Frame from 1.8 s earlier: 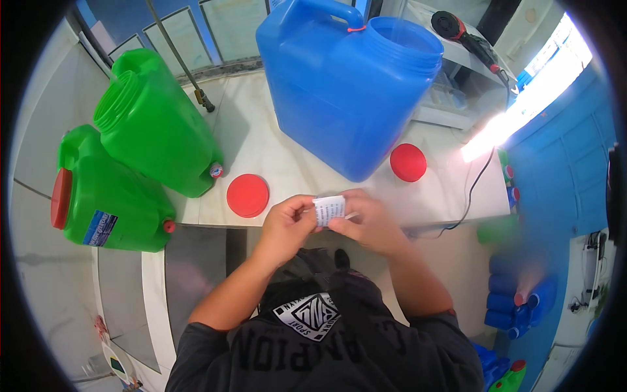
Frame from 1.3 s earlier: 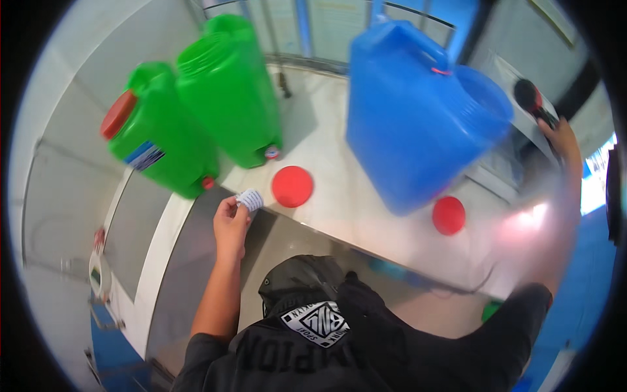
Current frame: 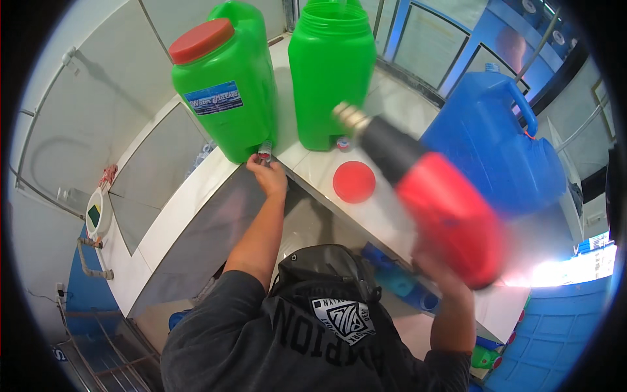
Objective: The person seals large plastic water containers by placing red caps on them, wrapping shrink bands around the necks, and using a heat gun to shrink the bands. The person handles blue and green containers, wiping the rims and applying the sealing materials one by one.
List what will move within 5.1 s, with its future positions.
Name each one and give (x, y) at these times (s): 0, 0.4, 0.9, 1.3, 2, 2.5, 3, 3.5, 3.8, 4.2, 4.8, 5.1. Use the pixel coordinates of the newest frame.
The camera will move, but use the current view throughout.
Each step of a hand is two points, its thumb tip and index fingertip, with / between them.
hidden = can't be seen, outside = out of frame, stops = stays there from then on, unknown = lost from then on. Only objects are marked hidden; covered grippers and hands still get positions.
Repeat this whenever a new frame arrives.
red and black heat gun: (436, 201) (325, 171) (323, 175) (399, 226) (589, 188) (569, 165) (573, 178) stops
red screw cap: (477, 248) (477, 248) (477, 248) (477, 248) (477, 248) (470, 251) (458, 269) (542, 160) (535, 154) (540, 154) (538, 152) (530, 146)
left hand: (272, 158)/(256, 154) (274, 161)/(256, 153) (272, 163)/(259, 157) (275, 172)/(268, 169) (451, 302)/(460, 288) (451, 281)/(470, 257) (450, 290)/(452, 252) (560, 199)/(558, 149) (545, 195)/(550, 141) (549, 205)/(538, 144) (554, 208)/(548, 138) (530, 174)/(545, 117)
right hand: (414, 256)/(417, 235) (322, 204)/(325, 198) (319, 204)/(321, 198) (384, 260)/(386, 244) (580, 204)/(583, 199) (571, 172)/(574, 159) (462, 156)/(461, 150) (519, 142)/(513, 136) (558, 149)/(545, 129) (552, 144)/(538, 126) (551, 141)/(536, 124) (556, 169)/(544, 148)

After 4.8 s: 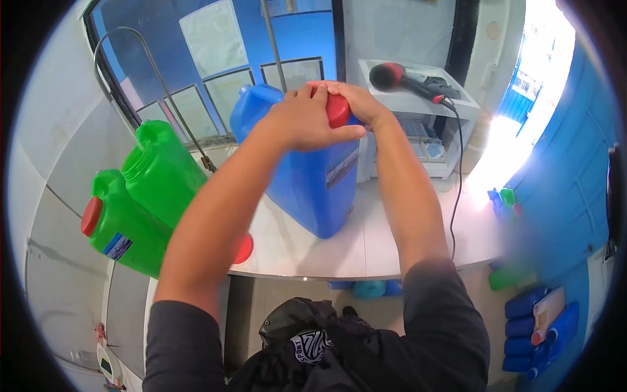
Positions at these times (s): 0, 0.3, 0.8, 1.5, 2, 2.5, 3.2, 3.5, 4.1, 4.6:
red and black heat gun: (402, 80) (402, 80) (402, 80) (402, 80) (402, 80) (402, 80) (402, 80) (402, 80) (395, 78) (402, 63)
blue water container: (309, 171) (309, 171) (298, 177) (296, 170) (290, 179) stops
red screw cap: (331, 106) (318, 111) (282, 126) (276, 136) (278, 129) stops
large printed shrink band: hidden hidden hidden hidden (389, 151) (356, 253) (278, 119) (277, 142) (282, 154) (296, 141)
left hand: (365, 133)/(320, 89) (323, 135)/(301, 79) (243, 116)/(252, 119) (286, 126)/(251, 113) (325, 264)/(321, 232) (353, 267)/(353, 251) (251, 127)/(248, 126) (257, 160)/(246, 146) (263, 154)/(225, 105) (287, 156)/(295, 95)
right hand: (330, 86)/(312, 88) (350, 101)/(331, 97) (346, 171)/(332, 164) (381, 152)/(380, 151) (402, 153)/(397, 142) (368, 251)/(369, 242) (288, 99)/(300, 110) (302, 140)/(309, 125) (392, 80)/(407, 68) (407, 85)/(418, 81)

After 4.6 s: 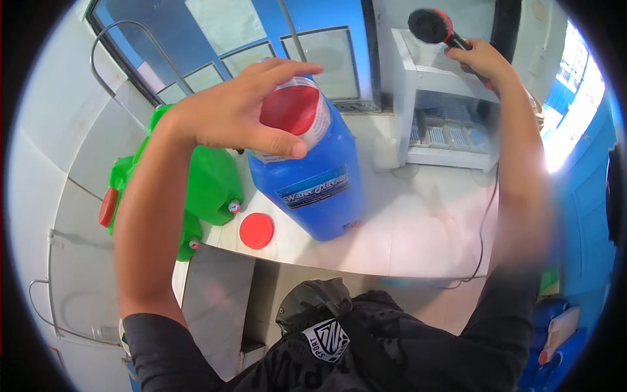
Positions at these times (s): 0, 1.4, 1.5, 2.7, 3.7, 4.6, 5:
red and black heat gun: (443, 33) (536, 228) (536, 228) (447, 264) (449, 241) (448, 241) (433, 247)
large printed shrink band: (309, 129) (290, 143) (290, 142) (297, 141) (285, 135) stops
left hand: (292, 152)/(306, 72) (256, 156)/(222, 69) (260, 157)/(223, 75) (268, 154)/(324, 83) (301, 63)/(307, 52) (280, 65)/(285, 52) (279, 63)/(283, 53)
right hand: (449, 60)/(462, 56) (496, 295)/(507, 251) (496, 295)/(507, 251) (433, 302)/(444, 275) (432, 295)/(436, 275) (437, 281)/(447, 257) (429, 298)/(441, 265)

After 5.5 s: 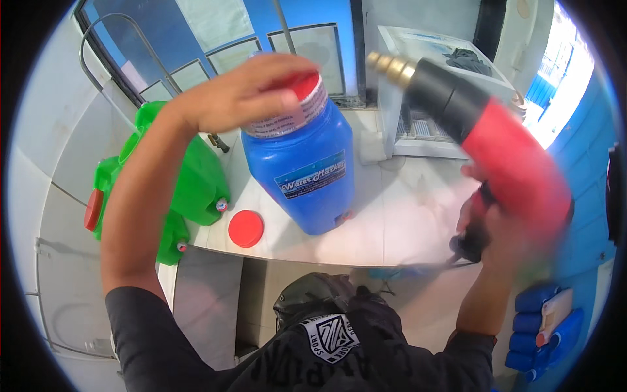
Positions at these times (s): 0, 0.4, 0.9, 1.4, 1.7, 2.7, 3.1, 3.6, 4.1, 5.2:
red and black heat gun: (495, 147) (456, 32) (421, 48) (426, 52) stops
blue water container: (302, 162) (302, 162) (302, 162) (302, 162) (301, 157) (349, 334) (356, 341) (451, 303) (530, 252) hidden
red screw cap: (292, 90) (292, 90) (292, 90) (292, 90) (292, 90) (367, 390) (389, 334) (468, 289) (541, 241) hidden
large printed shrink band: (289, 120) (289, 120) (289, 120) (289, 120) (289, 120) (371, 364) (385, 332) (466, 289) (539, 243) hidden
green water container with label: (168, 235) (168, 235) (168, 235) (168, 235) (168, 235) (168, 235) (168, 235) (168, 235) (168, 235) (128, 247)
red screw cap: (93, 210) (93, 210) (93, 210) (93, 210) (93, 210) (93, 210) hidden hidden hidden (110, 284)
left hand: (287, 95)/(297, 65) (314, 111)/(294, 82) (313, 148)/(303, 64) (299, 153)/(285, 55) (252, 96)/(250, 53) (268, 364)/(280, 345) (336, 348)/(335, 334) (433, 306)/(427, 304) (475, 302)/(471, 295) (87, 231)/(90, 232)
right hand: (493, 208)/(482, 170) (447, 55)/(450, 55) (428, 46)/(434, 30) (295, 61)/(284, 72) (339, 99)/(322, 89) (386, 279)/(373, 269) (468, 367)/(468, 365) outside (462, 381)/(459, 381) (372, 296)/(372, 285)

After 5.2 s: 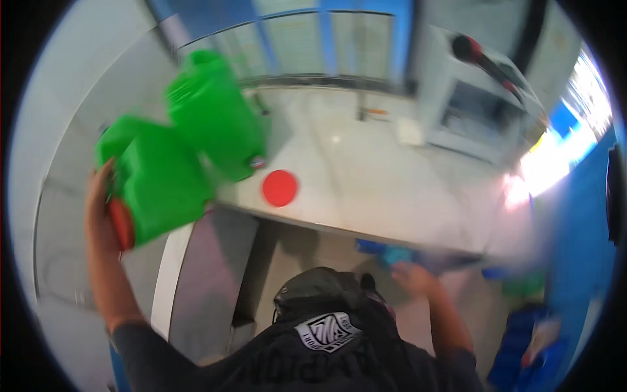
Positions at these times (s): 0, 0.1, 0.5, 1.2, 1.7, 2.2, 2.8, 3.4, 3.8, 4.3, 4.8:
small printed shrink band: hidden hidden hidden hidden hidden (403, 152) (407, 165) hidden hidden hidden hidden
green water container with label: (157, 181) (154, 183) (230, 189) (304, 131) (342, 64) (360, 103) (369, 109) (366, 100) stops
red screw cap: (122, 223) (136, 231) (345, 183) (418, 173) (433, 157) (399, 88) (436, 200) stops
left hand: (109, 161)/(111, 164) (108, 165)/(115, 161) (297, 199)/(288, 179) (417, 178)/(423, 168) (377, 77)/(372, 63) (330, 17)/(336, 30) (341, 24)/(343, 42) (302, 169)/(295, 165) (170, 144)/(169, 140) (232, 162)/(203, 140) (227, 168)/(207, 151)
right hand: (394, 277)/(395, 267) (390, 263)/(390, 255) (388, 199)/(376, 203) (419, 184)/(430, 158) (443, 156)/(434, 151) (400, 97)/(395, 90) (495, 123)/(507, 107) (489, 68)/(500, 73) (351, 158)/(361, 149) (237, 145)/(254, 115) (242, 160)/(245, 136)

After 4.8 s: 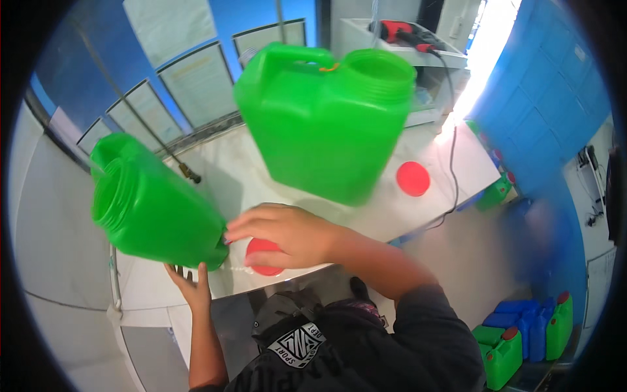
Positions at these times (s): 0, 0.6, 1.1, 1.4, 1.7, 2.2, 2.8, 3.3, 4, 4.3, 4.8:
plain green water container: (157, 208) (157, 208) (157, 208) (157, 208) (157, 208) (157, 208) (158, 201) (154, 214) (154, 209) (143, 200) (150, 205)
grey wiping cloth: (425, 40) (425, 40) (422, 38) (511, 26) (494, 133) (220, 253) (182, 261) (180, 170) (134, 145) (164, 240) (125, 228)
left hand: (202, 264)/(168, 257) (272, 269)/(248, 256) (273, 264)/(248, 254) (276, 260)/(252, 253) (282, 255)/(257, 242) (203, 275)/(200, 255) (95, 205)/(115, 188) (95, 208)/(112, 192) (96, 209)/(112, 190) (95, 236)/(101, 217) (119, 220)/(112, 211)
right hand: (252, 262)/(235, 233) (444, 40)/(445, 37) (439, 33)/(442, 34) (520, 36)/(515, 36) (523, 107)/(517, 94) (229, 262)/(204, 262) (198, 276)/(195, 277) (196, 208)/(190, 192) (133, 158)/(128, 152) (167, 274)/(146, 261) (206, 207)/(199, 195)

